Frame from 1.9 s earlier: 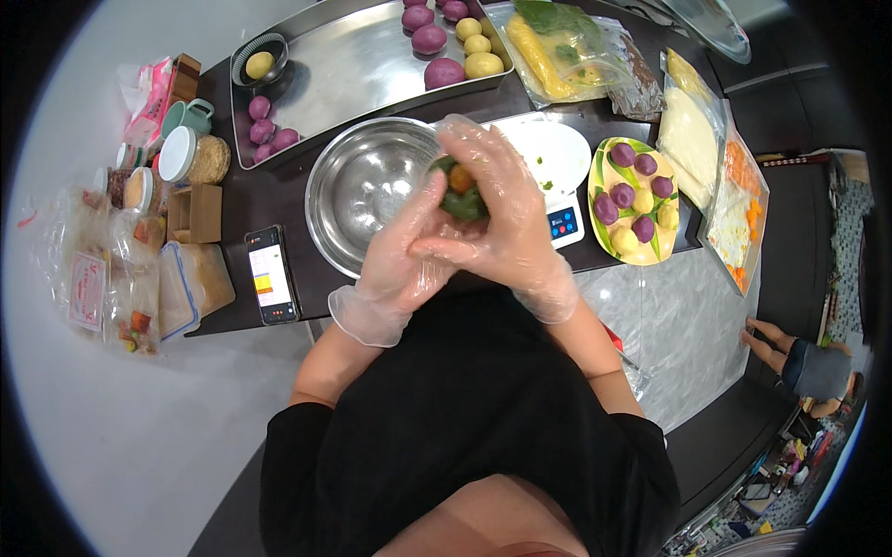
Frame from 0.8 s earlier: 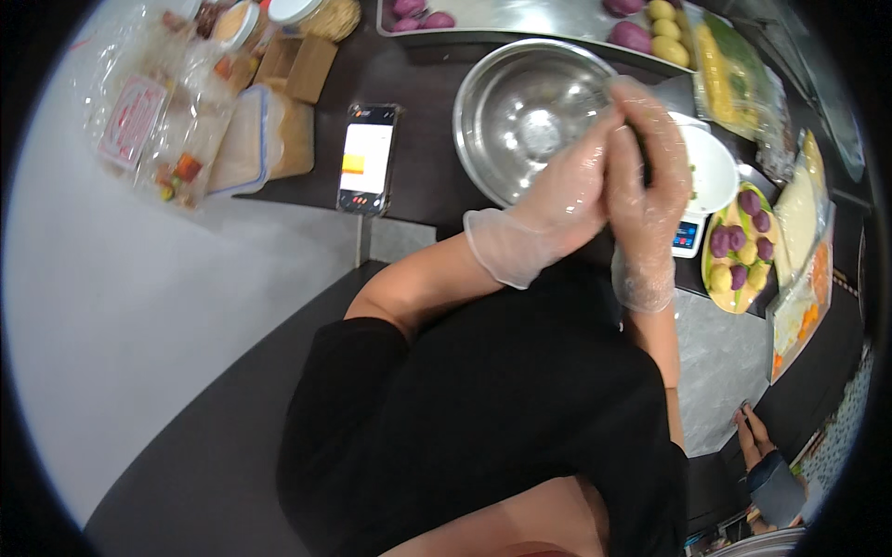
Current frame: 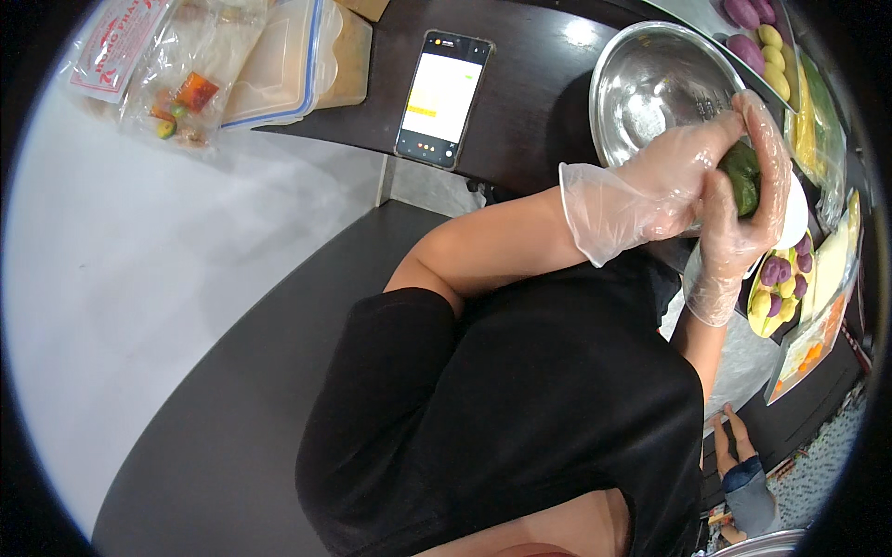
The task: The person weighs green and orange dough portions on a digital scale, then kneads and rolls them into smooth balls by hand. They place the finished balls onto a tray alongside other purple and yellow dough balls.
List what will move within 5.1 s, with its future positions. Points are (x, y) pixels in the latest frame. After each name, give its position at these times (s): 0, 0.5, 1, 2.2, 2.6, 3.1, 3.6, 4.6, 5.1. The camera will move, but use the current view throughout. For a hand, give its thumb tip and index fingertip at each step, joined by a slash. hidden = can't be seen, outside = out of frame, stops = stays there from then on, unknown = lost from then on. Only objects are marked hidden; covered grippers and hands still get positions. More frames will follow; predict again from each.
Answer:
green filled dough ball: (736, 180) (735, 177) (741, 165) (711, 162) (727, 158) (747, 169) hidden hidden hidden
left hand: (730, 111)/(753, 133) (726, 105)/(754, 123) (718, 99)/(754, 116) (705, 109)/(733, 119) (718, 97)/(747, 111) (733, 110)/(759, 120) (725, 106)/(764, 138) (748, 116)/(773, 146) (752, 116)/(784, 148)
right hand: (735, 144)/(748, 109) (722, 146)/(757, 102) (743, 143)/(755, 105) (750, 133)/(721, 88) (715, 141)/(749, 112) (783, 159)/(783, 109) (720, 168)/(739, 139) (729, 190)/(750, 165) (751, 194)/(770, 167)

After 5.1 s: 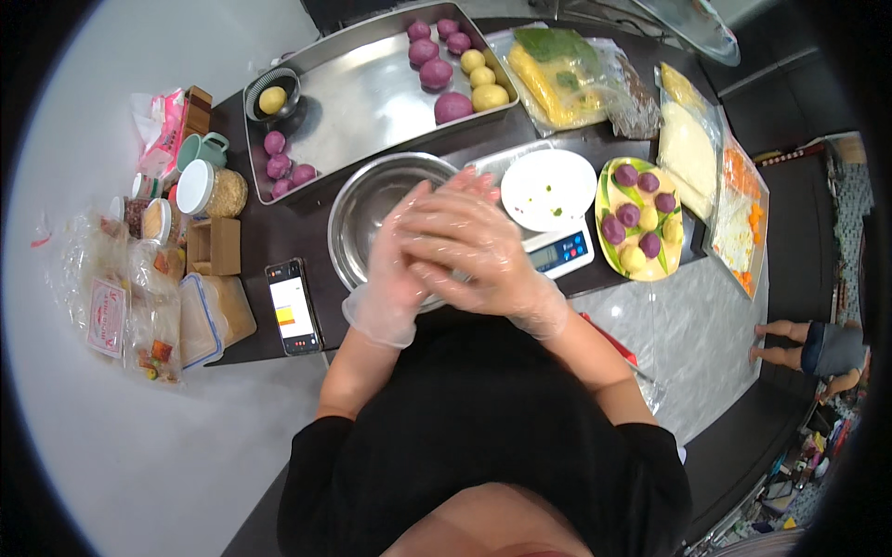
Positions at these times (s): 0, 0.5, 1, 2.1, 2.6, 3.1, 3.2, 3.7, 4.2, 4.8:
green filled dough ball: hidden (478, 204) hidden (554, 197) (549, 196) (549, 196) (549, 196) (553, 177) (478, 197) (420, 152)
left hand: (426, 180)/(469, 166) (431, 182)/(475, 171) (434, 175)/(481, 170) (562, 206)/(570, 178) (509, 136)/(502, 119) (502, 160)/(500, 138) (500, 165)/(499, 144) (507, 173)/(509, 151) (442, 157)/(482, 138) (424, 152)/(468, 144)
right hand: (431, 242)/(420, 216) (462, 201)/(451, 178) (424, 247)/(414, 218) (661, 192)/(648, 180) (596, 189)/(601, 164) (567, 198)/(572, 156) (560, 199)/(563, 158) (550, 194)/(543, 164) (443, 203)/(446, 175) (415, 220)/(409, 190)

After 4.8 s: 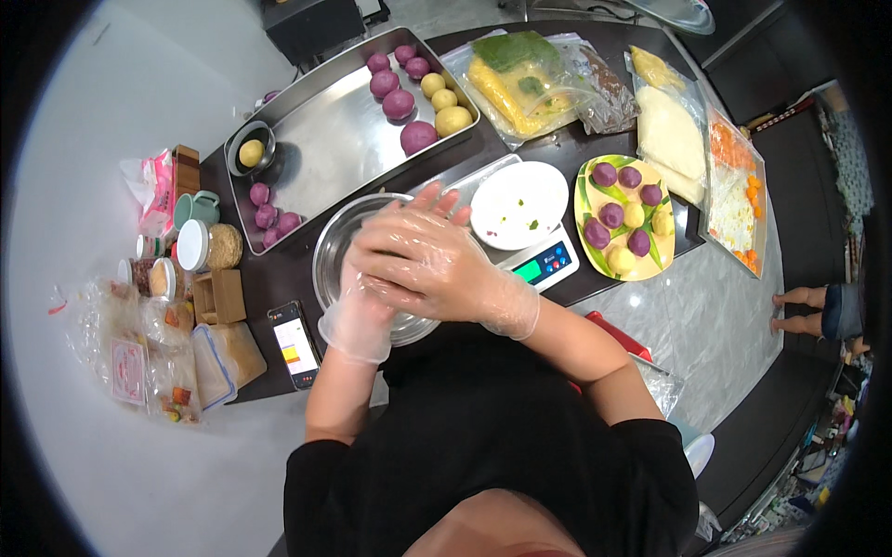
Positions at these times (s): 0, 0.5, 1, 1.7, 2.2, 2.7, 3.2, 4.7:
green filled dough ball: (389, 192) (367, 172) (379, 166) stops
green dough portion: hidden hidden hidden hidden hidden (536, 79) hidden (520, 210)
clear plastic bag of green dough: (524, 68) (524, 68) (521, 67) (514, 57) (510, 52) (518, 53) (516, 56) (526, 72)
left hand: (383, 198)/(424, 182) (383, 157)/(382, 155) (383, 149)/(379, 137) (530, 94)/(520, 91) (533, 84)/(521, 86) (526, 76)/(513, 80) (521, 92)/(507, 95) (309, 251)/(328, 245)
right hand: (380, 267)/(367, 241) (624, 116)/(609, 113) (564, 119)/(557, 107) (518, 80)/(523, 49) (507, 70)/(514, 51) (526, 83)/(523, 65) (508, 89)/(513, 80) (564, 194)/(560, 183)

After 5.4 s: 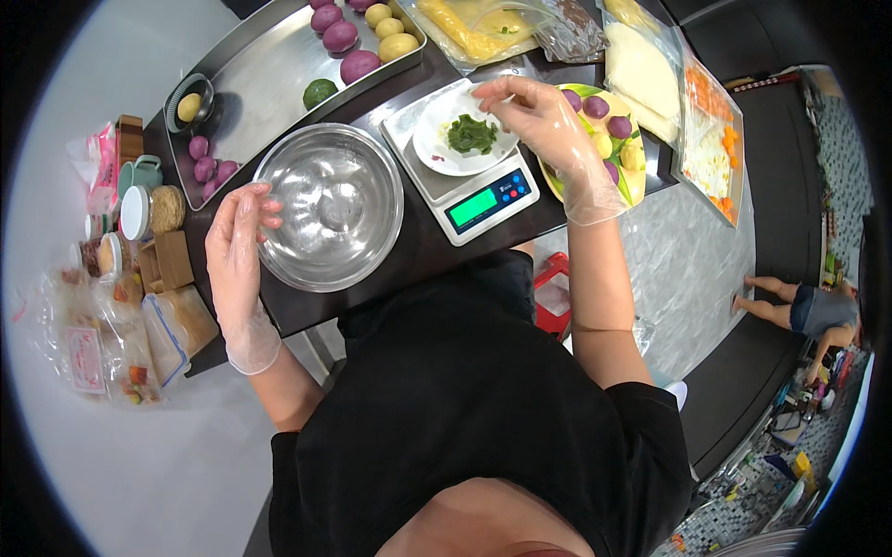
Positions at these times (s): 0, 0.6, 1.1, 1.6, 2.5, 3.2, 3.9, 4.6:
orange egg yolk: hidden hidden hidden hidden hidden hidden (295, 200) (495, 114)
handful of orange egg yolks: hidden (745, 148) (723, 144) (723, 138) (721, 122) (343, 204) stops
left hand: (246, 195)/(266, 188) (242, 171)/(257, 172) (233, 161)/(245, 169) (242, 152)/(249, 155) (230, 175)/(238, 176) (276, 212)/(286, 203) (314, 201)/(309, 187) (305, 192)/(310, 181)
right hand: (497, 113)/(476, 100) (726, 142)/(719, 131) (722, 146)/(731, 146) (722, 145)/(733, 159) (724, 102)/(711, 104) (348, 203)/(349, 190) (332, 208)/(313, 181) (517, 125)/(501, 106)

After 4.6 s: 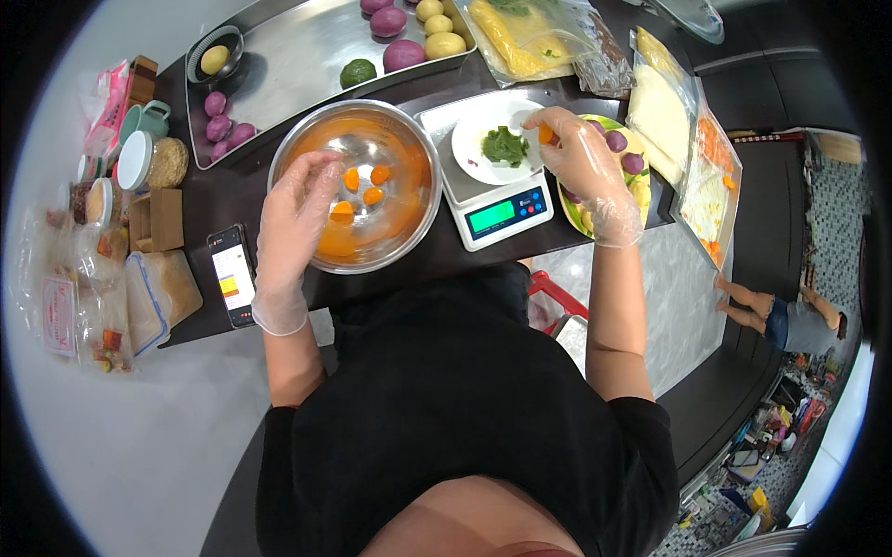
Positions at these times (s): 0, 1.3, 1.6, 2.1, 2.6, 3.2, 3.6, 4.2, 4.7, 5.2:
green dough portion: (505, 146) (505, 146) (505, 146) (507, 144) (424, 137) hidden hidden hidden hidden (374, 161)
orange egg yolk: (548, 135) (493, 143) stops
left hand: (334, 170)/(338, 160) (369, 138)/(370, 123) (456, 128)/(465, 100) (458, 140)/(467, 110) (399, 94)/(444, 100) (328, 161)/(367, 137) (323, 142)/(383, 122) (340, 148)/(396, 121) (327, 157)/(379, 129) (329, 156)/(363, 137)
right hand: (549, 146)/(537, 125) (557, 139)/(560, 116) (523, 154)/(521, 121) (513, 156)/(508, 133) (430, 164)/(434, 95) (325, 161)/(319, 132) (329, 191)/(321, 166) (333, 202)/(319, 174) (328, 204)/(324, 184) (334, 192)/(327, 160)

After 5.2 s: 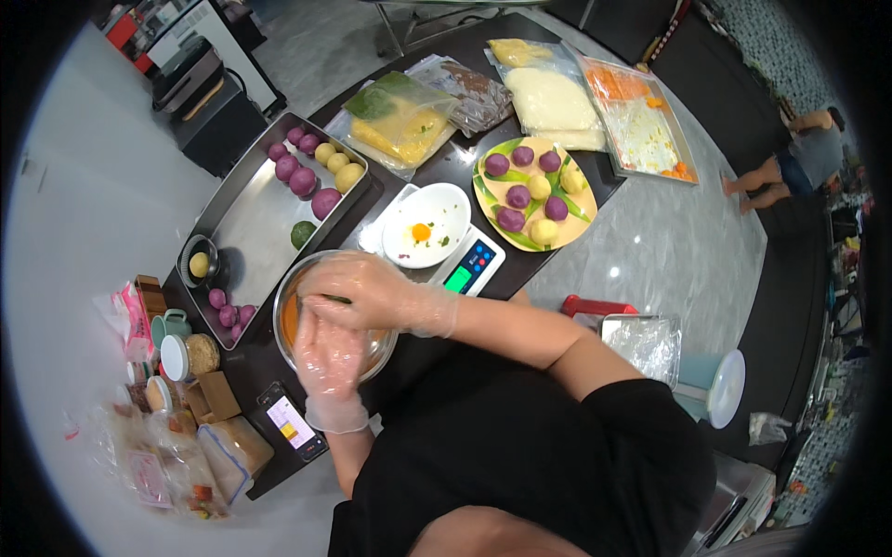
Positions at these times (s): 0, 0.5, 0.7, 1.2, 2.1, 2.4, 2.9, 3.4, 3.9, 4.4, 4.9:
green dough portion: (337, 298) (341, 306) (343, 310) (347, 319) (338, 316) (338, 315) (342, 311) (343, 310) (333, 301) (330, 302) (355, 310)
orange egg yolk: (421, 233) (421, 233) (421, 233) (421, 233) (423, 208) (403, 231) (358, 289) (350, 296) (343, 303) (342, 303) (358, 311)
left hand: (306, 309)/(326, 283) (305, 315)/(332, 279) (314, 302)/(335, 276) (327, 303)/(345, 278) (337, 312)/(340, 289) (341, 316)/(340, 285) (339, 311)/(342, 281) (334, 312)/(339, 280) (330, 310)/(334, 278) (340, 302)/(328, 271) (334, 306)/(349, 272)
right hand: (318, 333)/(302, 313) (316, 328)/(297, 305) (320, 326)/(301, 307) (354, 318)/(352, 306) (425, 221)/(423, 208) (410, 242)/(402, 221) (364, 303)/(350, 280) (361, 306)/(344, 286) (356, 312)/(340, 294) (355, 310)/(338, 290) (374, 335)/(336, 285)

